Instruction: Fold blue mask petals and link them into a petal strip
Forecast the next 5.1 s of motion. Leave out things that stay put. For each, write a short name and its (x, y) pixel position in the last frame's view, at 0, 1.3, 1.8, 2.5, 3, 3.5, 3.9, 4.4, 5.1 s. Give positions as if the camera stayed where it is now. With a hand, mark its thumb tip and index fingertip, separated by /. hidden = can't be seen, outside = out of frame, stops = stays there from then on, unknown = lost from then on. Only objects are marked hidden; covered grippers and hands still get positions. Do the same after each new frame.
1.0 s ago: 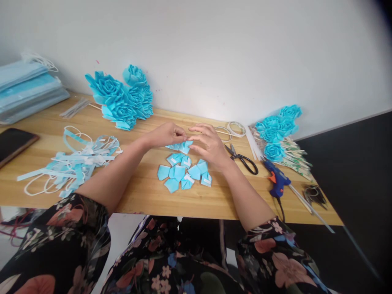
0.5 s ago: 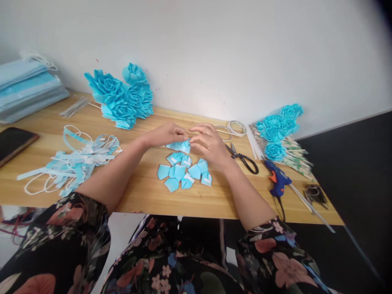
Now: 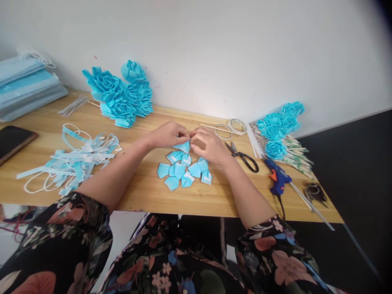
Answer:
linked blue petal strip: (177, 146) (181, 133) (179, 138) (181, 138) (182, 134) (182, 134) (182, 138) (180, 140) (179, 140)
folded blue mask petal: (185, 146) (189, 134) (190, 136) stops
left hand: (187, 140)/(185, 144) (187, 132)/(186, 134) (190, 129)/(185, 133) (191, 131)/(190, 134) (190, 134)/(189, 136) (191, 134)/(189, 137) (193, 135)/(191, 133) (189, 133)/(186, 137) (187, 132)/(184, 136)
right hand: (193, 145)/(191, 146) (195, 136)/(194, 136) (194, 140)/(197, 143) (194, 141)/(196, 143) (194, 140)/(193, 142) (193, 137)/(190, 137) (195, 136)/(195, 138) (195, 137)/(192, 137) (198, 135)/(194, 132)

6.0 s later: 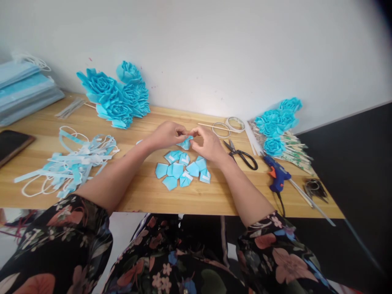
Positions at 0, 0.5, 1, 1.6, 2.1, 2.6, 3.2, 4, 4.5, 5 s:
linked blue petal strip: (180, 145) (183, 145) (181, 142) (178, 140) (168, 142) (167, 139) (168, 139) (171, 136) (175, 134) (172, 132)
folded blue mask petal: (186, 143) (188, 143) (187, 139) (187, 137) (187, 135) (188, 133) (187, 133) (191, 132) stops
left hand: (187, 137)/(186, 140) (189, 139)/(189, 141) (186, 136)/(184, 136) (186, 133)/(184, 136) (186, 133)/(183, 135) (184, 127)/(180, 133) (185, 131)/(180, 135) (175, 110)/(175, 115) (176, 139)/(179, 122) (164, 111)/(170, 103)
right hand: (192, 142)/(189, 136) (192, 141)/(188, 129) (193, 135)/(192, 133) (196, 132)/(192, 135) (193, 139)/(193, 142) (194, 138)/(194, 141) (193, 137)/(193, 142) (197, 136)/(198, 141) (199, 135)/(198, 139) (199, 137)/(199, 143)

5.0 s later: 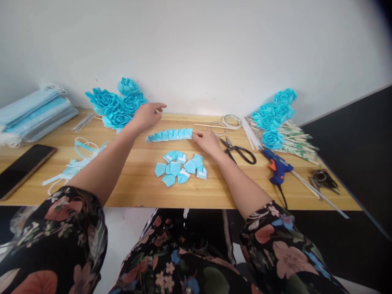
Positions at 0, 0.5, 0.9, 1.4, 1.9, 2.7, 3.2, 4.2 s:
left hand: (160, 117)/(166, 108) (152, 144)/(154, 128) (150, 128)/(149, 119) (167, 140)/(171, 139) (165, 135)/(169, 135) (173, 143)/(180, 142) (173, 142)/(179, 142) (172, 140)/(178, 138)
right hand: (195, 137)/(196, 142) (195, 137)/(194, 143) (193, 137)/(191, 141) (197, 131)/(194, 131) (192, 140)/(184, 139) (198, 136)/(190, 130) (197, 138)/(184, 132) (196, 134)/(188, 130)

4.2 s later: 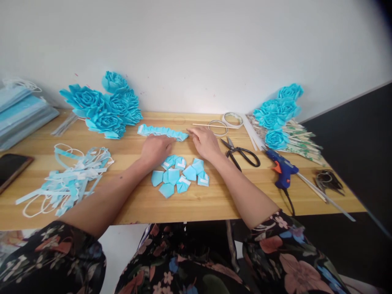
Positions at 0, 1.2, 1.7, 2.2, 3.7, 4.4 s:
linked blue petal strip: (163, 132) (164, 127) (163, 129) (163, 129) (165, 128) (158, 122)
folded blue mask petal: (183, 136) (181, 138) (184, 140) (189, 139) (200, 124) (196, 123)
left hand: (168, 142)/(175, 140) (170, 144)/(175, 144) (172, 144)/(176, 144) (173, 143)/(175, 145) (175, 142)/(180, 142) (175, 134)/(179, 138)
right hand: (195, 135)/(186, 131) (182, 141)/(178, 136) (185, 141)/(180, 140) (186, 139)/(183, 141) (208, 120)/(204, 121) (206, 120)/(198, 121)

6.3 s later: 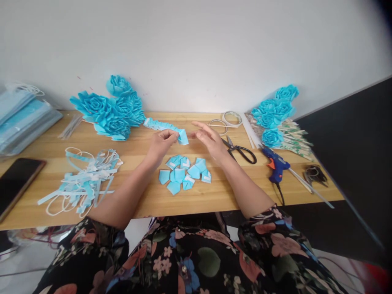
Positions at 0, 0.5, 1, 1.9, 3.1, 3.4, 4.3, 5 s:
black-handled scissors: (239, 149) (239, 149) (239, 149) (239, 149) (239, 149) (239, 149) (235, 154) (213, 166)
left hand: (179, 134)/(177, 140) (178, 131)/(178, 141) (183, 138)/(179, 143) (184, 134)/(181, 141) (187, 139)/(179, 145) (188, 140)/(179, 147) (181, 135)/(178, 143) (187, 137)/(183, 148)
right hand: (196, 133)/(190, 124) (190, 140)/(190, 144) (191, 138)/(190, 143) (190, 139)/(190, 142) (190, 139)/(187, 130) (196, 135)/(191, 128) (234, 163)/(236, 148) (213, 170)/(208, 171)

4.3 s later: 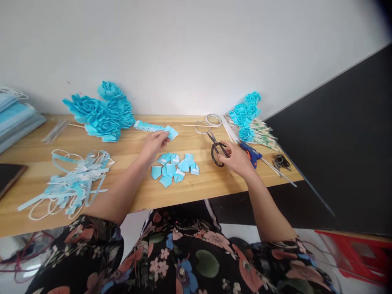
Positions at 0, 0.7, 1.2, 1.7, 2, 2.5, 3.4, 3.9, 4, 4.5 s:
folded blue mask petal: (171, 133) (177, 135) (178, 137) (178, 136) (178, 136) (178, 136) (179, 136) (181, 135) (180, 134) (183, 136)
black-handled scissors: (217, 147) (199, 154) (196, 154) (195, 153) (195, 153) (195, 153) (199, 153) (204, 152) (206, 151) (223, 151)
left hand: (170, 132)/(168, 140) (176, 132)/(173, 144) (178, 134)/(175, 146) (177, 133)/(174, 145) (178, 133)/(174, 145) (177, 134)/(174, 145) (179, 133)/(173, 145) (178, 134)/(173, 146) (177, 133)/(172, 145) (179, 137)/(175, 147)
right hand: (217, 155)/(218, 142) (199, 158)/(196, 161) (196, 159)/(191, 161) (196, 159)/(192, 162) (196, 158)/(193, 163) (197, 158)/(194, 164) (201, 156)/(199, 162) (211, 152)/(192, 153) (215, 152)/(193, 155) (225, 150)/(226, 143)

